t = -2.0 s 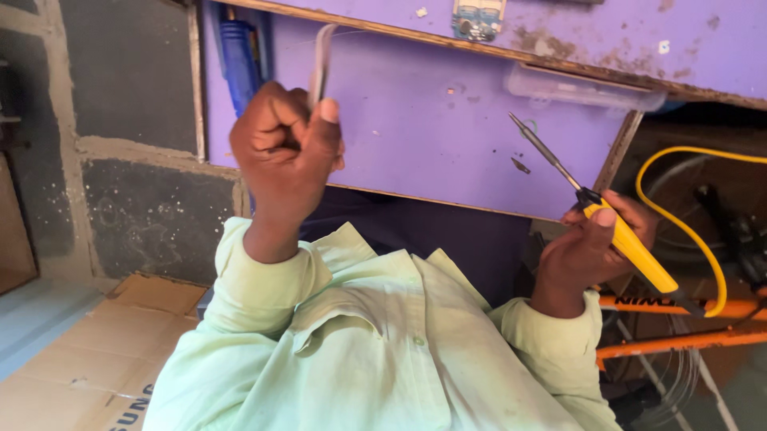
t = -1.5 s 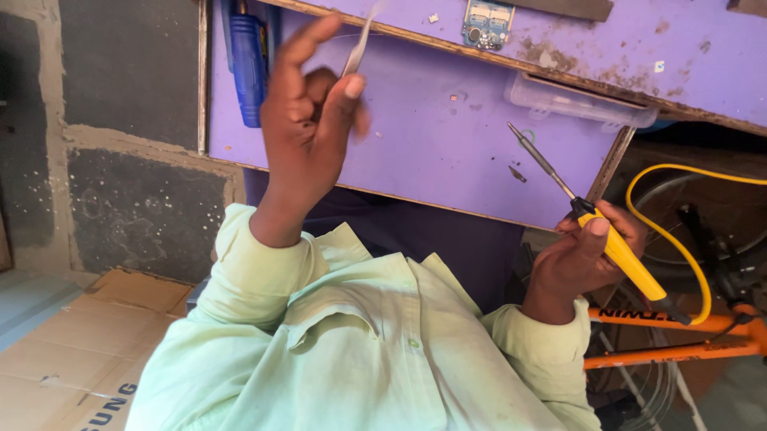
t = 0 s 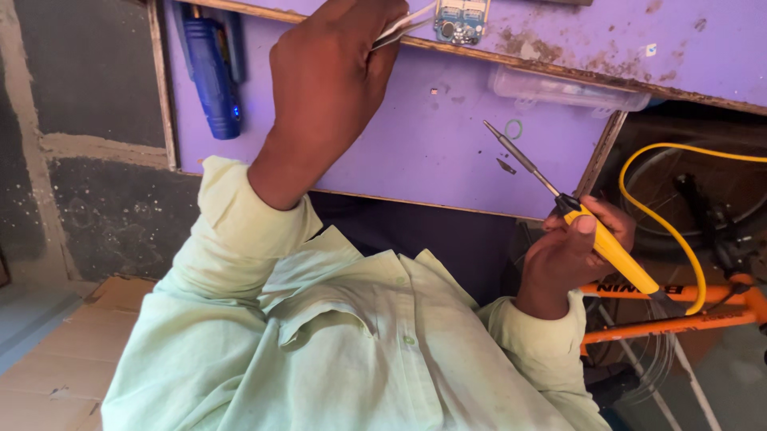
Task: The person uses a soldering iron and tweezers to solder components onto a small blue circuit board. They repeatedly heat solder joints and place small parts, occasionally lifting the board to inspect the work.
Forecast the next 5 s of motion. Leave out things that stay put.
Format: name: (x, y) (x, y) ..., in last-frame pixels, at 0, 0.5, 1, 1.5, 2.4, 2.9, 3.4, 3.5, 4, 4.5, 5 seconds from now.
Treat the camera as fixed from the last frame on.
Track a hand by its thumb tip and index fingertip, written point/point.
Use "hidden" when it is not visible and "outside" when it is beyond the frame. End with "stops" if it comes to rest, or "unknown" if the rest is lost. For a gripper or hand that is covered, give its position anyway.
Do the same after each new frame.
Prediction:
yellow soldering iron: (581, 220) (579, 224) (603, 238) (693, 180) (662, 141) (653, 140) (641, 149) (637, 145) (625, 144) (616, 137) (606, 140)
curved metal tweezers: (398, 26) (432, 71) (430, 81) (441, 89) (448, 111) (437, 119) (432, 111) (431, 109) (436, 102) stops
left hand: (392, 32)/(400, 11) (413, 64)/(441, 31) (409, 69)/(444, 36) (433, 68)/(461, 37) (430, 74)/(471, 43) (430, 78)/(463, 48) (432, 79)/(460, 46) (433, 81)/(458, 45) (426, 89)/(455, 50) (425, 87)/(456, 46) (433, 87)/(450, 52)
right hand: (593, 222)/(596, 204) (589, 229)/(596, 212) (599, 252)/(631, 227) (616, 215)/(692, 172) (611, 157)/(645, 118) (632, 153)/(657, 114) (621, 160)/(642, 119) (614, 156)/(633, 112) (594, 147)/(623, 112) (589, 146)/(614, 111) (580, 145)/(601, 108)

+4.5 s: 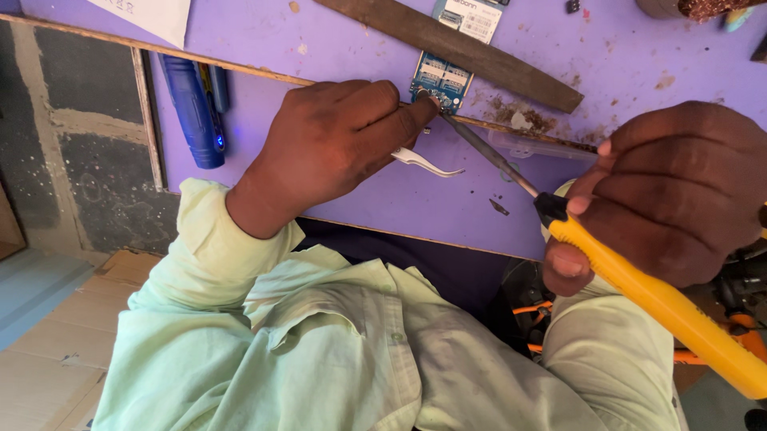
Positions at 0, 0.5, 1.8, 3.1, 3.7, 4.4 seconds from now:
yellow soldering iron: (581, 237) (570, 238) (565, 240) (629, 323) (670, 332) (672, 298)
curved metal tweezers: (407, 156) (410, 152) (413, 145) (394, 140) (389, 145) hidden
left hand: (400, 136)/(431, 104) (408, 139)/(425, 108) (399, 131)/(430, 104) (411, 113)/(417, 95) (380, 160)/(382, 135) (418, 174)/(406, 149)
right hand: (552, 240)/(583, 207) (544, 237)/(569, 203) (536, 245)/(566, 198) (617, 305)/(628, 297) (679, 346)/(690, 313) (692, 315)/(681, 278)

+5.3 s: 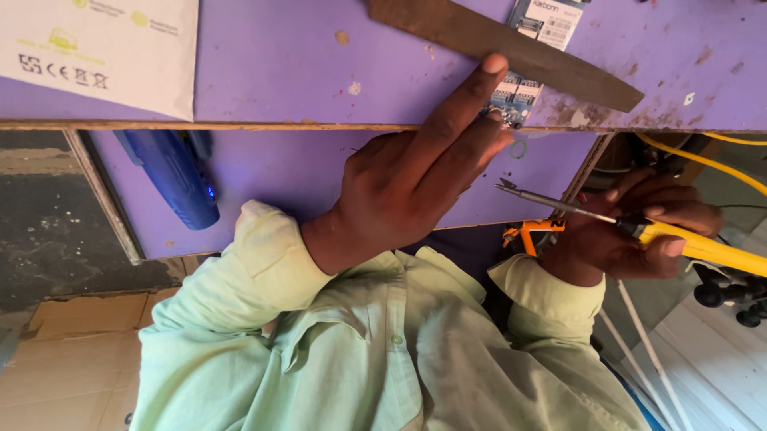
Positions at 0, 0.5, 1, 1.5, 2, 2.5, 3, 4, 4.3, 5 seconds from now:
yellow soldering iron: (665, 235) (662, 234) (656, 232) (649, 233) (642, 234) (640, 236) (653, 240) (649, 242) (641, 235) (630, 232)
blue phone circuit board: (543, 32) (543, 32) (543, 32) (543, 32) (543, 32) (543, 32) (543, 32) (501, 33) (505, 43) (492, 25)
rusty flat metal file: (473, 34) (473, 34) (473, 34) (473, 34) (473, 34) (473, 34) (473, 34) (396, 29) (370, 28) (251, 73)
left hand: (487, 144)/(482, 117) (491, 146)/(498, 119) (473, 151)/(483, 136) (442, 156)/(470, 145) (440, 158)/(471, 146) (437, 163)/(469, 153) (475, 169)/(448, 151) (466, 92)/(486, 53) (490, 102)/(490, 66) (466, 75)/(460, 36)
right hand: (684, 249)/(663, 215) (680, 245)/(658, 213) (671, 242)/(650, 213) (663, 240)/(642, 213) (656, 242)/(634, 214) (658, 249)/(633, 220) (675, 251)/(651, 219) (655, 248)/(651, 205) (646, 239)/(640, 203) (641, 245)/(638, 201)

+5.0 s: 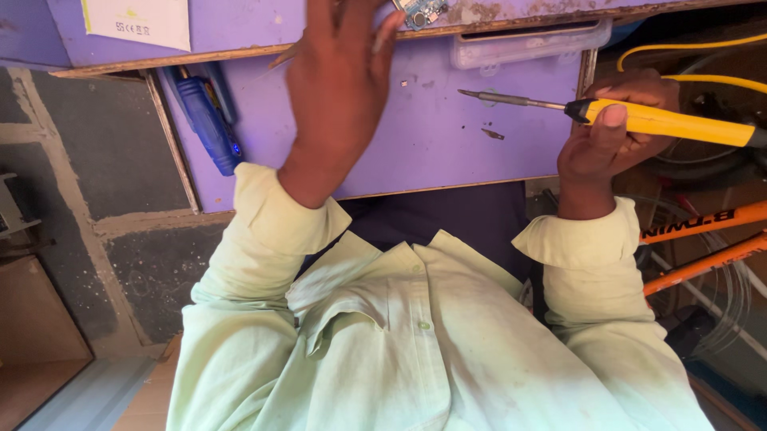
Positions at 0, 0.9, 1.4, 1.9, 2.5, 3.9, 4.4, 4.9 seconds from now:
yellow soldering iron: (614, 116) (622, 110) (614, 111) (608, 107) (612, 104) (616, 111) (569, 99) (562, 91)
curved metal tweezers: hidden hidden hidden hidden (350, 190) hidden hidden outside
rusty flat metal file: (285, 55) hidden hidden hidden hidden outside stops
right hand: (616, 114)/(618, 94) (616, 105)/(613, 89) (616, 107)/(618, 87) (618, 107)/(617, 89) (624, 106)/(621, 89) (609, 120)/(633, 85) (543, 101)/(585, 78) (537, 90)/(584, 66)

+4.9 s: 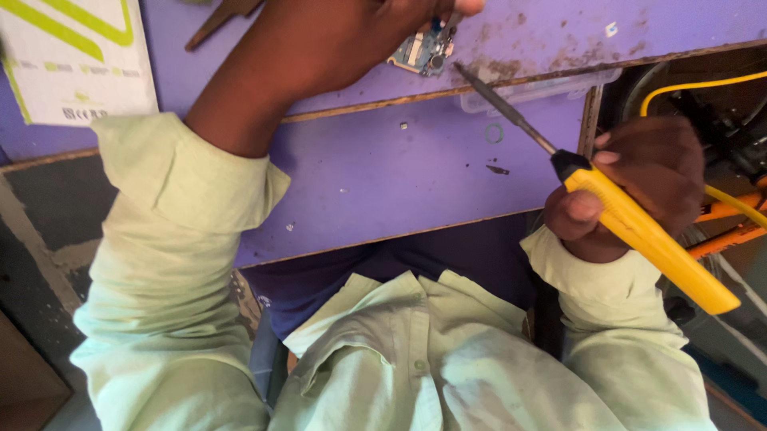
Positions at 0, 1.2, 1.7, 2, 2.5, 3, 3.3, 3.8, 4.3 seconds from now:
yellow soldering iron: (596, 189) (583, 176) (581, 174) (580, 173) (583, 172) (590, 162) (576, 175) (578, 181) (564, 178)
curved metal tweezers: (453, 22) outside outside outside outside outside outside outside outside
left hand: (441, 6)/(433, 2) (464, 8)/(439, 15) (466, 5)/(458, 2) (470, 9)/(454, 10) (468, 12)/(450, 11) (475, 10)/(443, 12) (473, 6)/(438, 13) (475, 5)/(447, 17) (471, 7)/(445, 18)
right hand: (570, 192)/(616, 158) (545, 167)/(584, 141) (545, 166)/(585, 136) (544, 168)/(587, 139) (546, 163)/(590, 134) (551, 156)/(600, 124) (538, 161)/(589, 134) (538, 172)/(591, 145) (530, 160)/(582, 138)

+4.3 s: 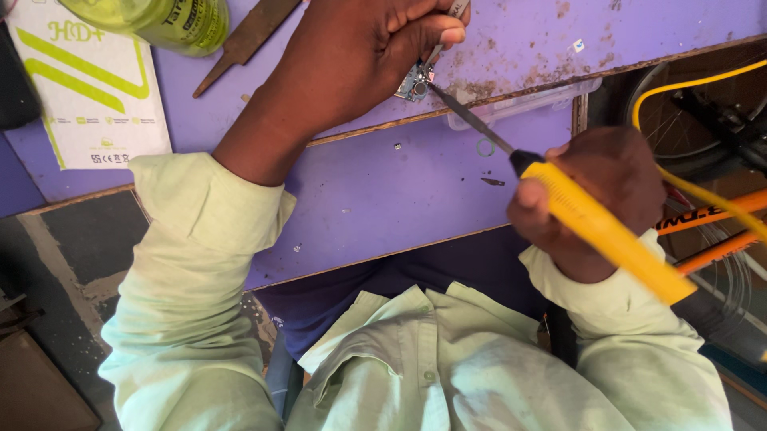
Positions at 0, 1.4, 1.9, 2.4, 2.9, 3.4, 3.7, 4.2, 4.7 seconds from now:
yellow soldering iron: (555, 188) (532, 219) (535, 218) (539, 213) (548, 204) (550, 207) stops
right hand: (520, 173)/(571, 149) (487, 203)/(527, 192) (491, 205)/(530, 192) (489, 202)/(535, 179) (509, 203)/(549, 178) (504, 208)/(549, 178) (502, 208)/(547, 178) (511, 206)/(558, 184) (507, 209)/(554, 183)

